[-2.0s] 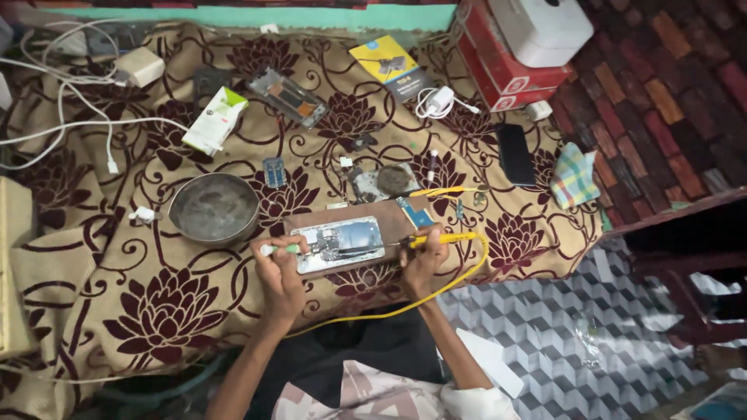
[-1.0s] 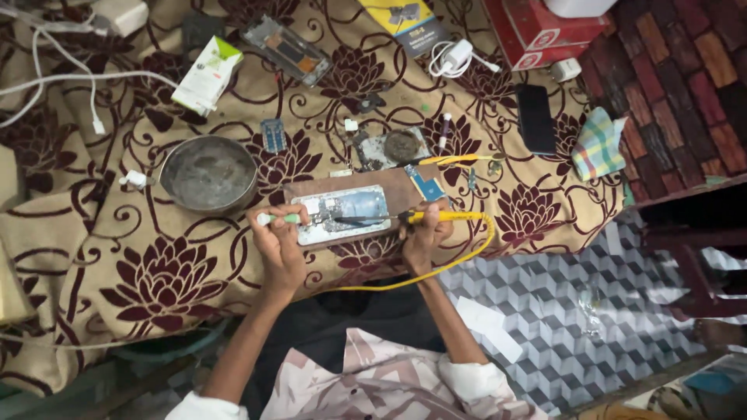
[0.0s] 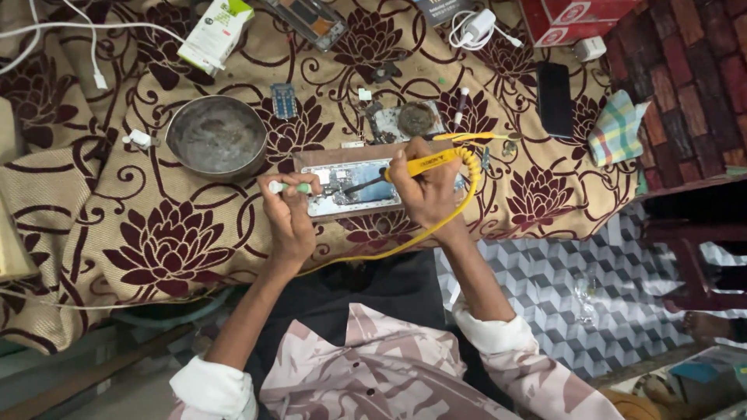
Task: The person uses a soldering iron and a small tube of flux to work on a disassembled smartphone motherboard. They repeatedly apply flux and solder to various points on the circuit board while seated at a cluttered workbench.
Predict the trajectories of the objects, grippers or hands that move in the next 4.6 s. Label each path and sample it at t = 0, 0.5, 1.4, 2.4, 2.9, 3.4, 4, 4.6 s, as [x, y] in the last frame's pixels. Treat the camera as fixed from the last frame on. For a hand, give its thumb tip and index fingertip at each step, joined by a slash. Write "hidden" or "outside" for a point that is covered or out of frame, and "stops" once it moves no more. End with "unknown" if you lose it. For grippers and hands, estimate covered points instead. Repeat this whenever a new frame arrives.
yellow soldering iron: [406, 169] [383, 173] [400, 150] [418, 198] [448, 208] [508, 165] [471, 150] [476, 147]
left hand: [292, 186]/[295, 184] [287, 184]/[291, 180] [297, 188]/[297, 183] [302, 202]/[294, 190] [287, 195]/[289, 188] [292, 192]/[296, 184] stops
right hand: [396, 155]/[403, 173] [369, 158]/[388, 179] [375, 141]/[392, 155] [400, 186]/[400, 193] [453, 199]/[446, 206] [512, 165]/[513, 150] [467, 147]/[473, 141] [468, 140]/[473, 134]

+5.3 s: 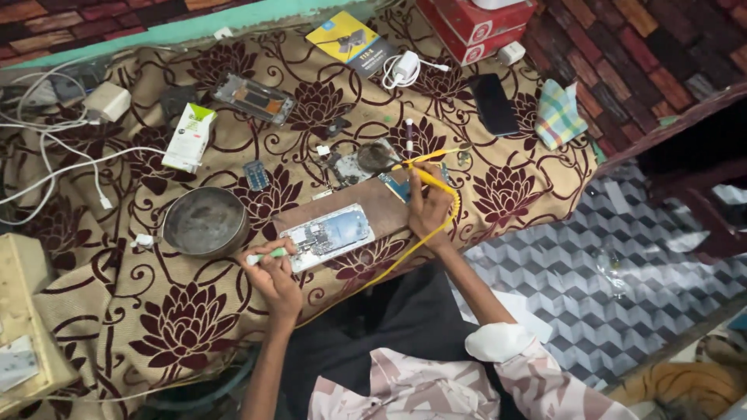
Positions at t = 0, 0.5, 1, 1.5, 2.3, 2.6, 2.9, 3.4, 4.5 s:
yellow soldering iron: [420, 175] [413, 177] [411, 182] [423, 197] [404, 230] [401, 231] [403, 234] [402, 235] [357, 211]
right hand: [415, 176]/[417, 168] [412, 175]/[410, 170] [407, 177]/[405, 171] [436, 190]/[421, 188] [418, 228]/[416, 221] [411, 230]/[408, 223] [411, 230]/[408, 226] [410, 228]/[409, 227] [342, 203]/[350, 209]

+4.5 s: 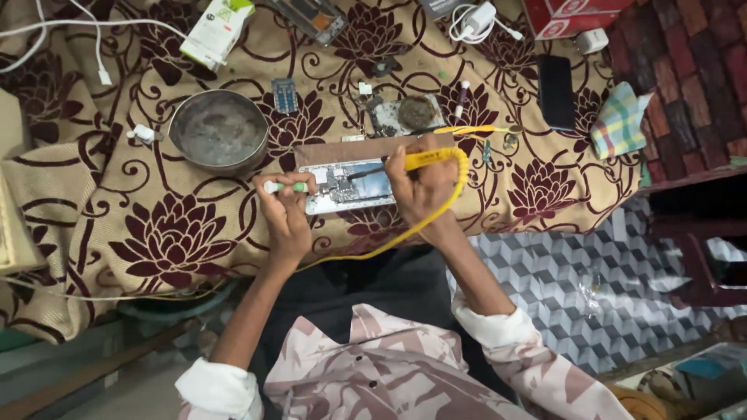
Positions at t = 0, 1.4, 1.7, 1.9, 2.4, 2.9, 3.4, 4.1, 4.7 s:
yellow soldering iron: [411, 162] [392, 137] [371, 129] [378, 126] [375, 133] [369, 133] [367, 126] [355, 132] [369, 151]
small green and white screwdriver: [292, 187] hidden hidden hidden hidden hidden hidden [359, 181] [359, 181]
left hand: [287, 185]/[289, 184] [333, 186]/[348, 151] [399, 128]/[405, 105] [402, 123]/[404, 106] [397, 129]/[402, 125] [389, 120]/[396, 126] [386, 119]/[396, 123] [371, 112]/[375, 121] [396, 149]/[401, 117]
right hand: [396, 149]/[404, 159] [374, 127]/[385, 129] [358, 132]/[374, 130] [396, 146]/[419, 136] [550, 73]/[598, 76] [545, 76]/[590, 75] [540, 77]/[587, 75] [547, 74]/[589, 72] [455, 174]/[487, 139]

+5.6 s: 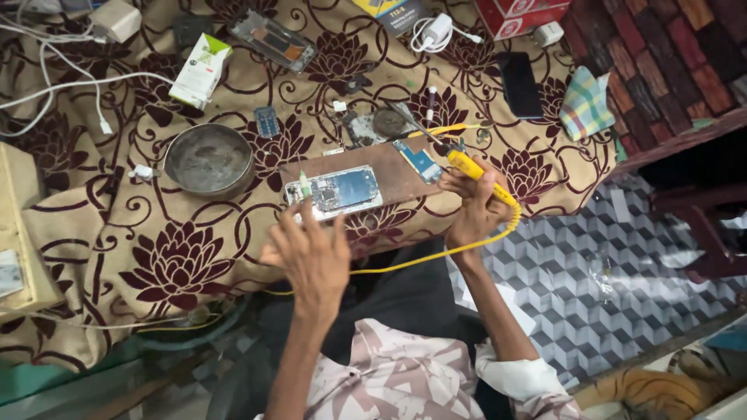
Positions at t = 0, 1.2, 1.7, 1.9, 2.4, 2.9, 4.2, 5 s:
yellow soldering iron: [463, 165] [423, 139] [416, 125] [417, 129] [428, 133] [431, 140] [419, 190] [418, 195]
small green and white screwdriver: [305, 188] [283, 198] [284, 196] [282, 196] [268, 201] [268, 200] [267, 198] [273, 204]
left hand: [342, 216]/[309, 200] [278, 195]/[280, 194] [285, 198]/[288, 181] [287, 199]/[289, 180] [275, 205]/[275, 184] [271, 203]/[272, 182] [265, 209]/[252, 183] [282, 212]/[267, 189]
right hand: [492, 173]/[475, 158] [429, 134]/[430, 137] [420, 112]/[422, 126] [424, 110]/[424, 126] [444, 117]/[438, 133] [444, 125]/[439, 139] [446, 179]/[422, 184] [447, 180]/[425, 189]

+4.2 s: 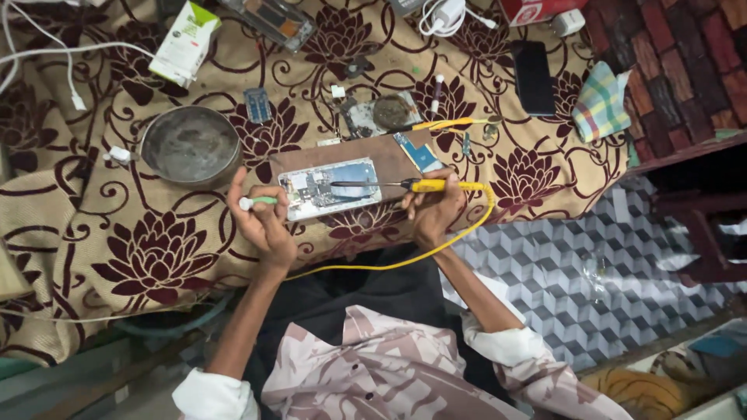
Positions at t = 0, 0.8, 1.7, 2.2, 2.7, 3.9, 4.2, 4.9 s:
yellow soldering iron: [427, 186] [426, 191] [425, 165] [430, 166] [464, 165] [457, 173] stops
small green and white screwdriver: [263, 201] [274, 209] [279, 205] [272, 201] [272, 200] [278, 204] [278, 207] [280, 211]
left hand: [258, 203]/[243, 170] [277, 207]/[261, 180] [281, 203]/[278, 185] [267, 202]/[274, 186] [271, 210]/[272, 193] [279, 209]/[280, 192] [280, 214]/[282, 195] [283, 214]/[283, 200]
right hand: [459, 176]/[430, 178] [460, 178]/[434, 185] [441, 157]/[427, 151] [451, 156]/[431, 158] [489, 158]/[467, 161] [473, 164]/[469, 167] [476, 161]/[469, 164] [479, 156]/[466, 162]

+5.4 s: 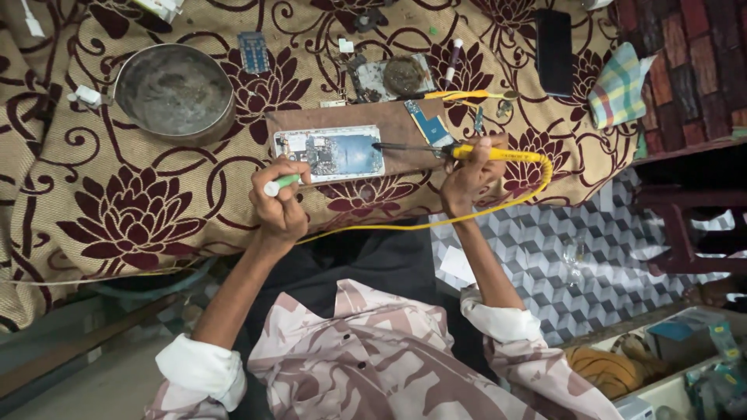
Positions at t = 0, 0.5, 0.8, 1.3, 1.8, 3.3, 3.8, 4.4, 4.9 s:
yellow soldering iron: [466, 152] [461, 147] [454, 144] [445, 126] [443, 112] [447, 103] [474, 127] [484, 106] [461, 102]
left hand: [287, 187]/[289, 167] [298, 197]/[299, 175] [296, 193]/[300, 175] [299, 193]/[301, 175] [300, 196]/[302, 172] [287, 189]/[289, 167] stops
right hand: [488, 141]/[474, 148] [477, 131]/[470, 140] [470, 125]/[464, 135] [454, 107]/[452, 121] [430, 94]/[436, 111] [427, 86]/[441, 95] [501, 127]/[483, 124] [493, 102]/[488, 102] [465, 89]/[462, 96]

